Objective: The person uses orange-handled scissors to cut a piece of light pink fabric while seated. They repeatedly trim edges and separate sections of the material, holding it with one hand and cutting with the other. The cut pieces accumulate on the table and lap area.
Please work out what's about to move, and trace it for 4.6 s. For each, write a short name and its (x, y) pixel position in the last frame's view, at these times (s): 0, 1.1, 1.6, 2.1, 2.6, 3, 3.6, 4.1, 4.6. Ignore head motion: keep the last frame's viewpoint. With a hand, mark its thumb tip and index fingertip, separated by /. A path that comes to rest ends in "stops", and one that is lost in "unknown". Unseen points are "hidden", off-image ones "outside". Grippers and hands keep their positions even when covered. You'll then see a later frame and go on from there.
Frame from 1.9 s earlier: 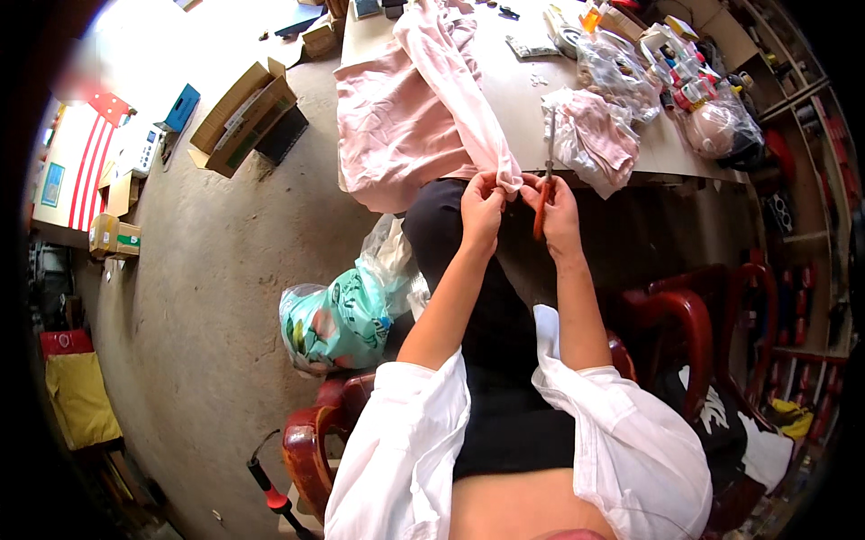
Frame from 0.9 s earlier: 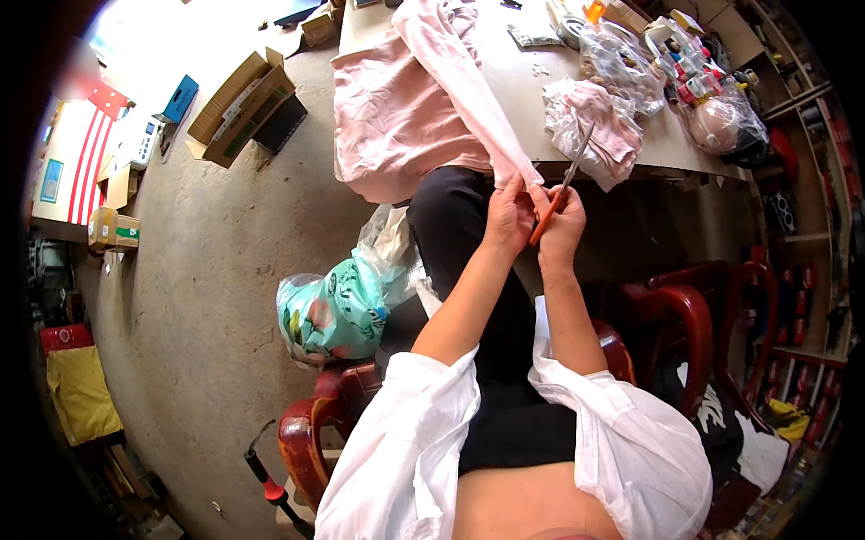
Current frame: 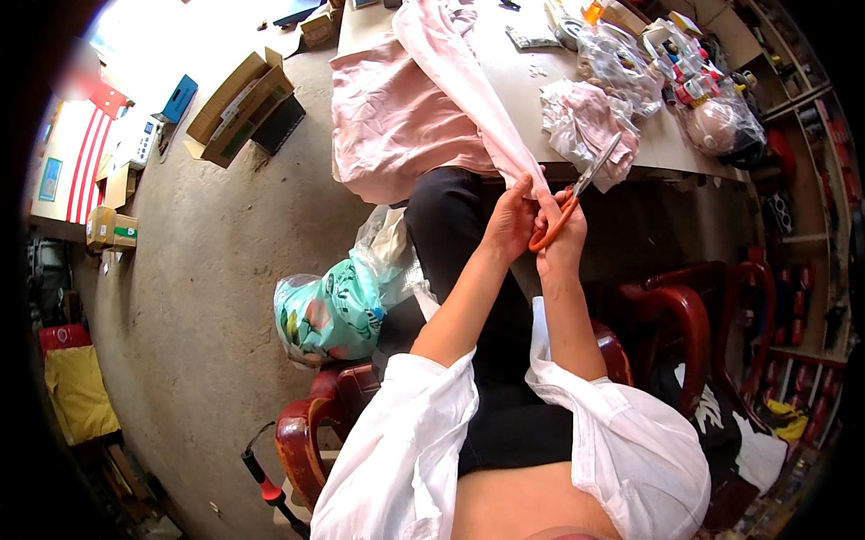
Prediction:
orange-handled scissors: (574, 194) (551, 260) (551, 245) (555, 239) (549, 226) (536, 207) (465, 217) (465, 197) (456, 189)
light pink garment: (422, 105) (422, 107) (419, 107) (419, 108) (419, 107) (415, 103) (399, 117) (401, 99) (421, 83)
left hand: (520, 175)/(544, 174) (521, 190)/(530, 189) (520, 191)/(527, 192) (528, 199)/(533, 204) (526, 202)/(530, 209) (502, 215)/(511, 225) (421, 239)/(428, 256) (449, 182)/(440, 151) (420, 176)/(415, 180)
right hand: (542, 191)/(554, 199) (560, 274)/(536, 280) (570, 244)/(544, 275) (584, 235)/(539, 263) (572, 214)/(549, 255) (568, 192)/(534, 237) (478, 208)/(471, 250) (475, 197)/(464, 235) (489, 172)/(441, 225)

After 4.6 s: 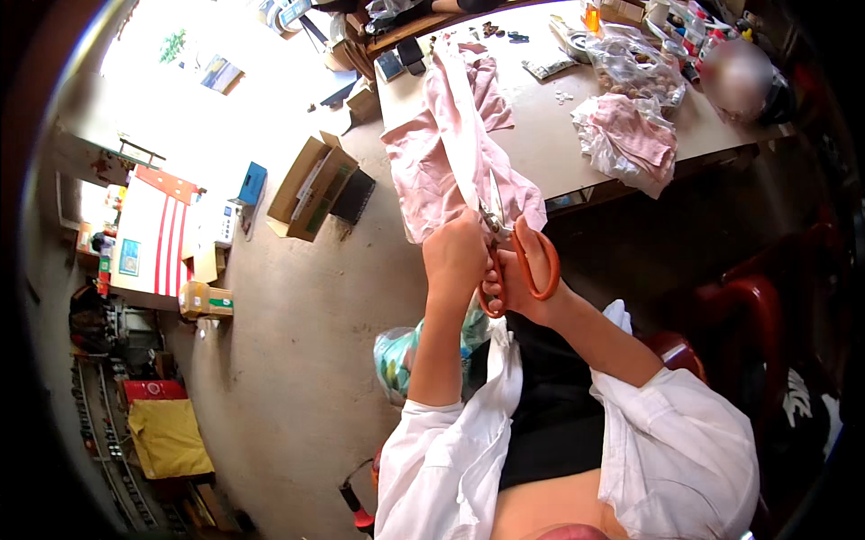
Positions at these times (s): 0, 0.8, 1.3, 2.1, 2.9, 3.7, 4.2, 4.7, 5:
orange-handled scissors: (501, 236) (513, 245) (504, 213) (518, 192) (452, 204) (473, 204) (481, 189) (467, 160) (465, 187)
left hand: (474, 229)/(471, 233) (481, 226)/(474, 232) (480, 236)/(476, 240) (491, 271)/(476, 271) (427, 269)/(416, 258) (461, 215)/(461, 215) (456, 229)/(457, 227) (443, 235)/(440, 236) (429, 237)/(422, 234)
right hand: (525, 215)/(496, 269) (537, 218)/(503, 279) (520, 192)/(500, 242) (523, 171)/(496, 197) (447, 206)/(447, 237) (482, 200)/(459, 233) (485, 184)/(480, 217) (467, 148)/(461, 181) (465, 181)/(461, 217)

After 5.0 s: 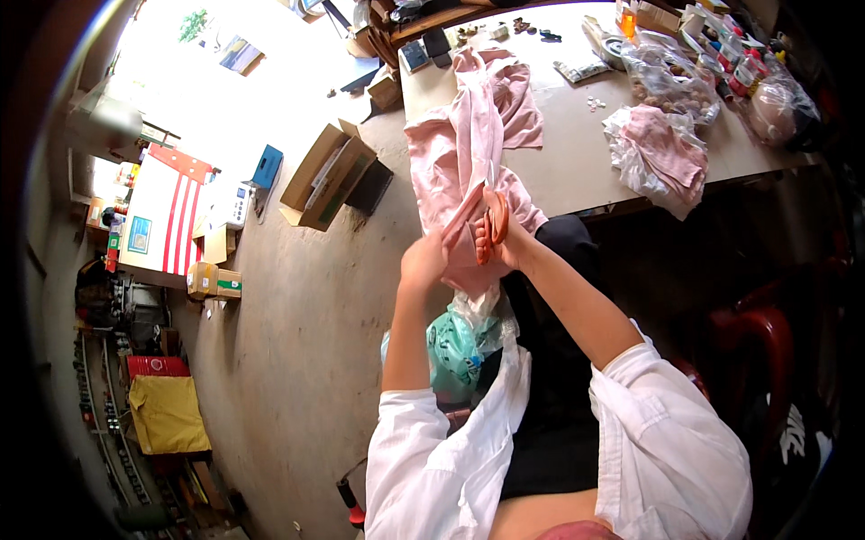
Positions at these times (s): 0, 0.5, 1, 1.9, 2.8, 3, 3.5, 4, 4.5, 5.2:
orange-handled scissors: (488, 193) (486, 189) (484, 178) (482, 149) (491, 152) (488, 154) (485, 151) (483, 143) (483, 142) (519, 127)
light pink garment: (470, 162) (470, 147) (477, 145) (467, 158) (468, 170) (467, 154) (470, 157) (471, 153) (469, 158) (469, 173)
left hand: (447, 241)/(440, 236) (477, 185)/(474, 174) (473, 200)/(470, 196) (444, 244)/(444, 238) (451, 213)/(440, 205) (473, 161)/(462, 148) (475, 143)/(470, 151) (470, 162)/(467, 161) (474, 166)/(470, 170) (466, 213)/(461, 212)
right hand: (488, 187)/(481, 224) (483, 188)/(479, 219) (491, 170)/(478, 202) (473, 134)/(466, 169) (482, 138)/(480, 172) (479, 146)/(479, 179) (470, 141)/(475, 174) (477, 137)/(479, 166) (477, 136)/(473, 162) (514, 122)/(508, 151)

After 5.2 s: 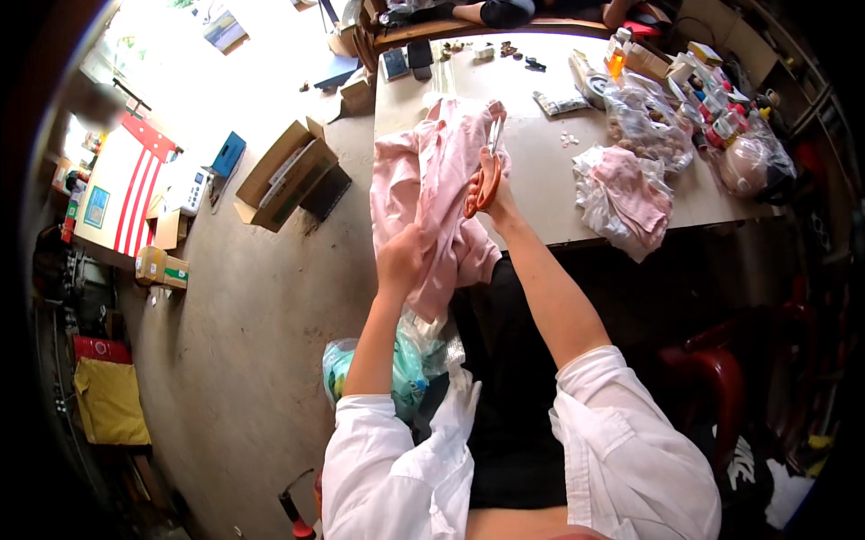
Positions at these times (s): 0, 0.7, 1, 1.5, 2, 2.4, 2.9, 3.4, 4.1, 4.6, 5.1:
orange-handled scissors: (491, 155) (503, 159) (553, 168) (580, 254) (551, 288) (548, 286) (555, 282) (560, 280) (564, 269) (564, 271) (559, 256)
light pink garment: (432, 196) (437, 171) (449, 191) (456, 192) (463, 198) (463, 197) (464, 198) (464, 197) (467, 200) stops
left hand: (424, 236)/(419, 235) (433, 138)/(423, 135) (473, 95)/(473, 89) (518, 240)/(518, 228) (528, 238)/(522, 225) (530, 227)/(524, 225) (543, 227)/(538, 236) (548, 234)/(556, 240) (550, 248)/(551, 263) (552, 240)/(555, 248) (541, 256)/(541, 264)
right hand: (487, 150)/(475, 178) (494, 150)/(479, 174) (550, 153)/(526, 171) (596, 251)/(565, 274) (563, 279)/(539, 306) (562, 278)/(536, 306) (561, 278)/(542, 300) (572, 278)/(542, 299) (586, 262)/(546, 283) (575, 265)/(555, 291) (575, 248)/(539, 266)

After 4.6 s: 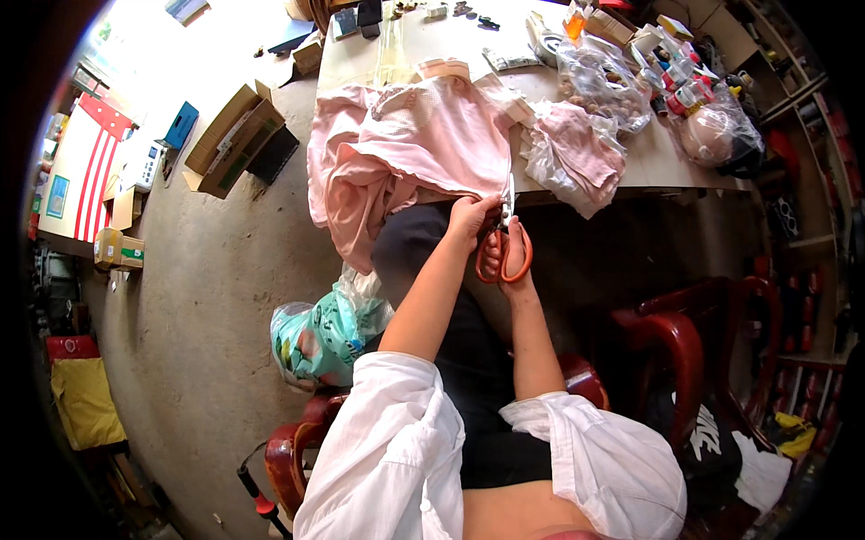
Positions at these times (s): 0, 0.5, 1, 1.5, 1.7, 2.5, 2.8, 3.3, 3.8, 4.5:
orange-handled scissors: (507, 223) (501, 208) (527, 189) (528, 209) (513, 222) (572, 156) (503, 239) (487, 257) (515, 193) (477, 174)
left hand: (495, 193)/(499, 200) (483, 207)/(483, 216) (484, 238)/(488, 238) (402, 213)/(412, 215) (375, 202)/(384, 203) (438, 244)/(428, 247) (435, 248)/(425, 251) (436, 250)/(426, 253) (445, 254)/(439, 256) (461, 162)/(457, 146)
right hand: (518, 217)/(497, 244) (519, 201)/(480, 218) (540, 181)/(507, 188) (525, 199)/(514, 222) (482, 216)/(498, 229) (552, 156)/(564, 167) (518, 237)/(488, 259) (518, 242)/(469, 274) (515, 193)/(495, 182) (467, 175)/(454, 189)

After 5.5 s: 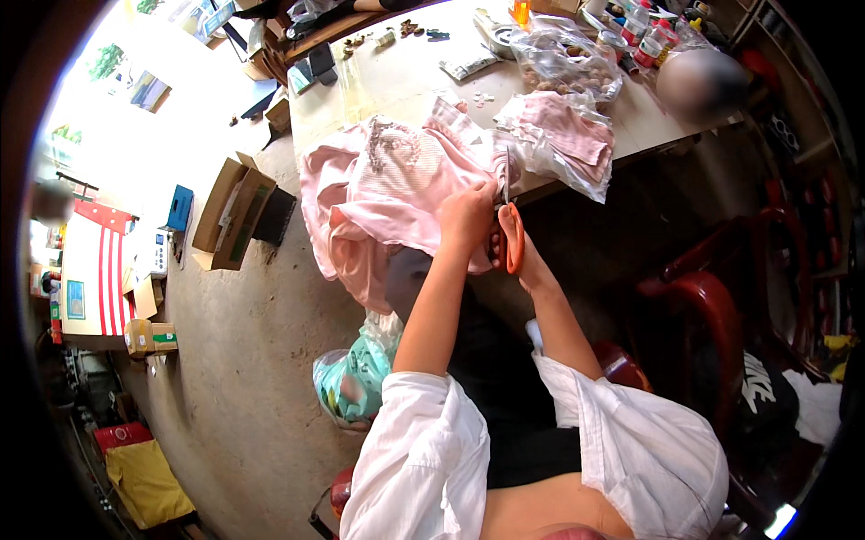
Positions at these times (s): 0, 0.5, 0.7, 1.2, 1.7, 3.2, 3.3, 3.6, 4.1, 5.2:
orange-handled scissors: (507, 205) (513, 197) (504, 210) (500, 209) (504, 200) (527, 183) (526, 182) (531, 176) (533, 174) (539, 160)
left hand: (492, 202)/(490, 195) (486, 192)/(486, 180) (486, 179)/(486, 169) (481, 189)/(480, 175) (489, 196)/(490, 180) (487, 197)/(495, 186) (487, 197)/(495, 186) (484, 198)/(492, 185) (483, 195)/(490, 183) (494, 205)/(495, 191)
right hand: (504, 206)/(493, 227) (505, 196)/(506, 227) (498, 207)/(499, 237) (482, 217)/(498, 222) (488, 201)/(493, 223) (538, 188)/(516, 208) (537, 186)/(517, 208) (532, 178)/(523, 204) (533, 173)/(527, 202) (494, 165)/(506, 169)

